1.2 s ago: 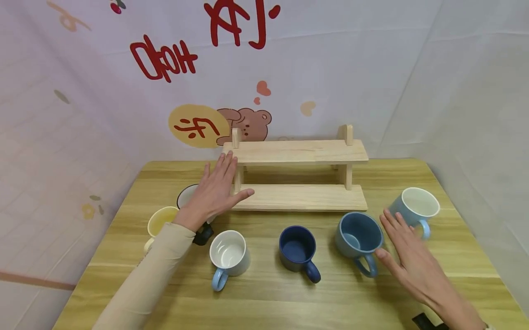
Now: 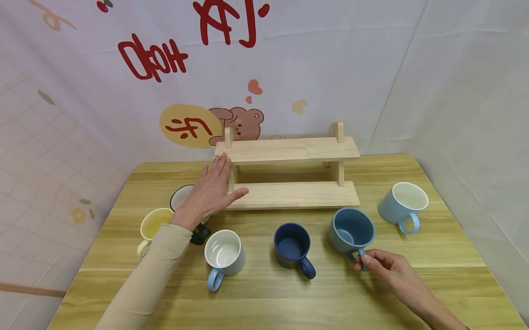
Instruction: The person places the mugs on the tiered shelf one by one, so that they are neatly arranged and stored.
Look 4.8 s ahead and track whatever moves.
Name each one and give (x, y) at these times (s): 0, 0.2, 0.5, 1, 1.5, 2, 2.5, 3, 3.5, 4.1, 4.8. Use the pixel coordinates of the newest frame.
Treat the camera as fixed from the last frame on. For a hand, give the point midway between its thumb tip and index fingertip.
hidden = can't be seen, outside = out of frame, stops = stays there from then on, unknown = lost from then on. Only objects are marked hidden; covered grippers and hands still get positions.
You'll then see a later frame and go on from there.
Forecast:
large steel-blue mug: (352, 232) (352, 230) (354, 218) (361, 179) (355, 153) (346, 140) (336, 133) (331, 133) stops
right hand: (362, 261) (363, 259) (368, 250) (374, 211) (364, 180) (352, 161) (342, 150) (335, 145) (331, 144) (339, 149) (338, 205)

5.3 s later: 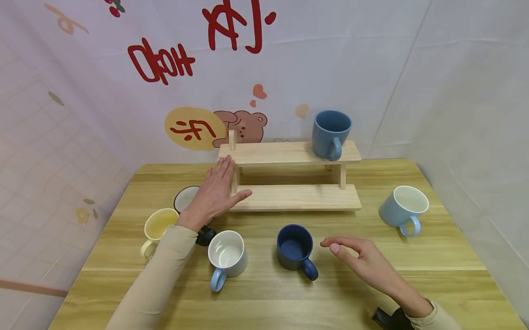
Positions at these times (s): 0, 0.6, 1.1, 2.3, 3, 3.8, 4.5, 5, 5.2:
navy blue mug: (295, 247) (294, 247) (295, 247) (298, 219) (306, 182) (302, 147) (300, 138) (296, 138) (295, 137)
right hand: (327, 247) (311, 276) (309, 277) (311, 248) (318, 210) (307, 170) (300, 155) (295, 152) (294, 151)

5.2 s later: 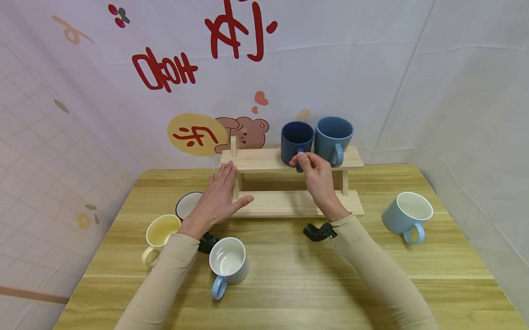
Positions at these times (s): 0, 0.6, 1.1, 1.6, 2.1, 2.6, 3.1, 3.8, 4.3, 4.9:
light blue mug with white inside: (229, 260) (229, 260) (229, 260) (229, 260) (229, 260) (229, 260) (229, 260) (232, 261) (239, 248) (249, 214)
right hand: (296, 157) (293, 152) (303, 168) (315, 209) (331, 219) stops

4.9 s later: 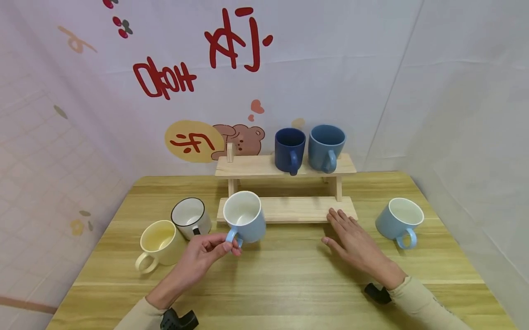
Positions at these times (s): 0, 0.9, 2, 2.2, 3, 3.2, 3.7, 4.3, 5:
light blue mug with white inside: (245, 217) (249, 179) (252, 154) (253, 153) (257, 153) stops
left hand: (234, 250) (248, 206) (254, 173) (255, 171) (260, 167) (261, 167) (260, 167) (242, 193) (203, 222)

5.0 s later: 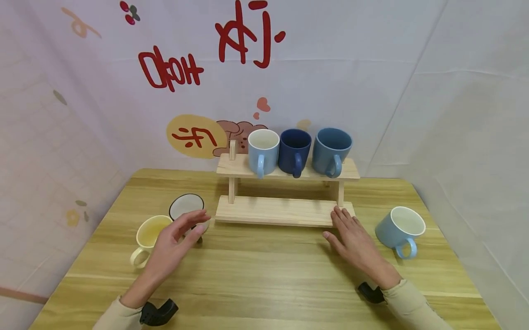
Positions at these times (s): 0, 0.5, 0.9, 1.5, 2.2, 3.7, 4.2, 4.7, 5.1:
white mug with black rim: (188, 212) (188, 212) (188, 212) (188, 212) (191, 215) (219, 200) (238, 201) (245, 200) (248, 198)
left hand: (202, 221) (184, 235) (188, 248) (195, 238) (200, 231) (219, 227) (236, 227) (242, 223) (245, 220)

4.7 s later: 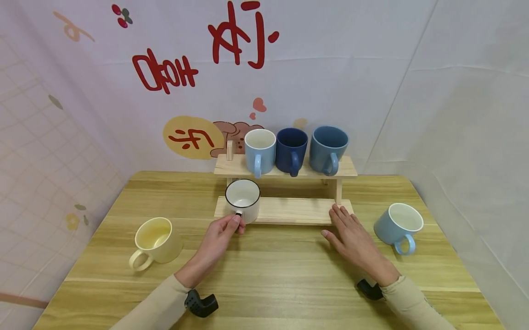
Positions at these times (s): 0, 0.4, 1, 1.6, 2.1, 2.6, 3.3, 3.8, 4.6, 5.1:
left hand: (241, 224) (244, 220) (246, 216) (225, 218) (178, 217) (143, 221) (123, 239) (133, 256) (139, 264) (140, 267)

